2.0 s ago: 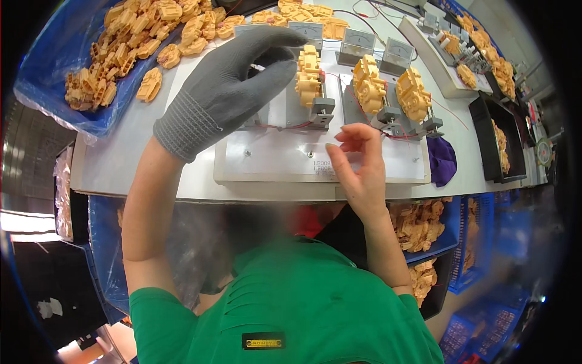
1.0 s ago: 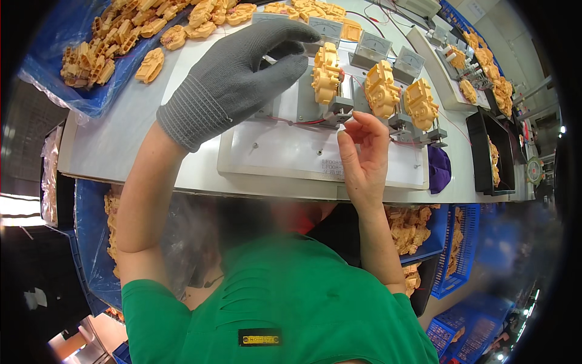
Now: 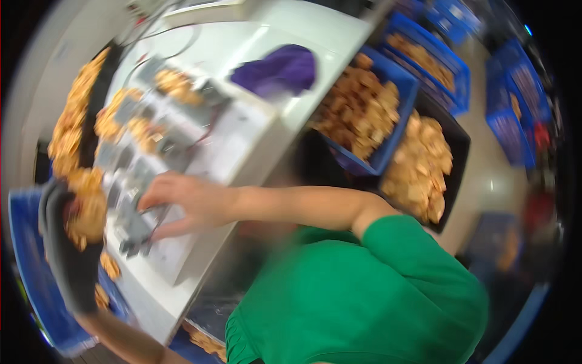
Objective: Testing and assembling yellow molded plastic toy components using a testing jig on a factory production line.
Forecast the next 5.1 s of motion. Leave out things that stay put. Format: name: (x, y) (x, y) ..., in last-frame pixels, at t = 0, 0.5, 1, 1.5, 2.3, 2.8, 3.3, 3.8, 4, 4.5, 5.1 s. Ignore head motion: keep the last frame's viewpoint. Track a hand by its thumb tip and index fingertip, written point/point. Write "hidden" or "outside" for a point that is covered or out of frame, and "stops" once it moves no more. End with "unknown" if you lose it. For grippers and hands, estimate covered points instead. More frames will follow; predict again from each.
yellow plastic toy gearbox: (86, 217) (371, 144) (414, 141) hidden hidden hidden hidden hidden hidden hidden hidden
left hand: (91, 226)/(67, 194) (262, 213)/(277, 168) (122, 228)/(103, 216) (113, 238)/(113, 233) (124, 227)/(121, 219) stops
right hand: (161, 233)/(144, 205) (375, 130)/(368, 128) (425, 130)/(421, 131) (303, 106)/(293, 100) (218, 169)/(217, 165) (215, 169)/(213, 165) (215, 170)/(213, 165) (215, 170)/(215, 165) (216, 172)/(216, 167) (216, 171)/(215, 167) (219, 174)/(221, 170)

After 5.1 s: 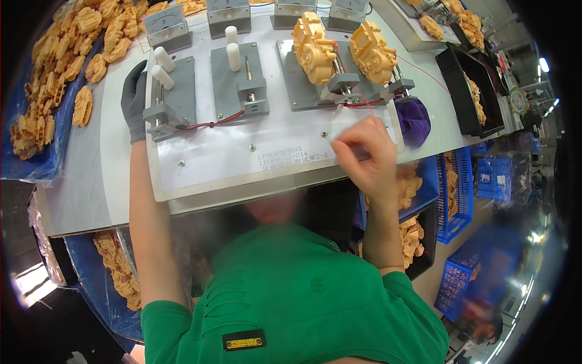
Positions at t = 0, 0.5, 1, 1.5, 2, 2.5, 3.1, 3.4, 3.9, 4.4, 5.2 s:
right hand: (336, 147)/(344, 148) (507, 318)/(480, 327) (510, 313)/(488, 321) (511, 315)/(486, 323) (511, 314)/(487, 321) (512, 314)/(484, 324) (512, 323)/(480, 330) (510, 320)/(478, 328) (520, 295)/(492, 306) (518, 298)/(491, 308) (522, 293)/(489, 306)

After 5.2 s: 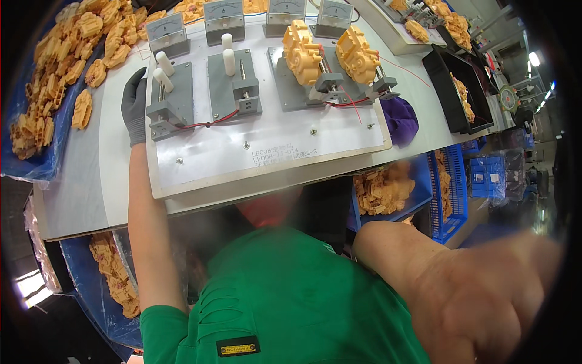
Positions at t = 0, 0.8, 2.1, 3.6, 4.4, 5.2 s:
left hand: (142, 81)/(143, 70) (141, 80)/(143, 70) (140, 82)/(142, 73) (136, 87)/(138, 76) (139, 82)/(141, 73) (249, 62)/(281, 8)
right hand: (525, 264)/(490, 283) (525, 256)/(490, 275) (460, 105)/(429, 120) (317, 147)/(319, 134) (318, 136)/(323, 131) (315, 108)/(339, 81)

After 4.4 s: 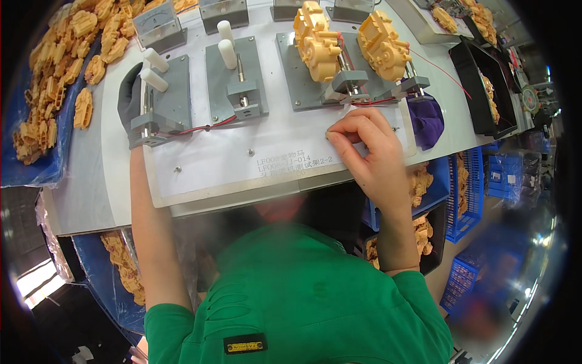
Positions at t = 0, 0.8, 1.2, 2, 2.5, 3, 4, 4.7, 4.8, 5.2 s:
yellow plastic toy gearbox: (316, 43) (316, 43) (307, 59) hidden hidden hidden hidden hidden hidden hidden
left hand: (139, 76)/(141, 66) (252, 56)/outside (290, 66)/(321, 48) (94, 244)/(81, 248) (124, 131)/(118, 113) (128, 135)/(136, 126) (132, 130)/(139, 118) (140, 126)/(143, 114) stops
right hand: (335, 139)/(341, 133) (333, 110)/(362, 78) (322, 124)/(337, 103) (401, 112)/(417, 93) (396, 106)/(408, 105) (402, 116)/(412, 106) (393, 124)/(396, 121) stops

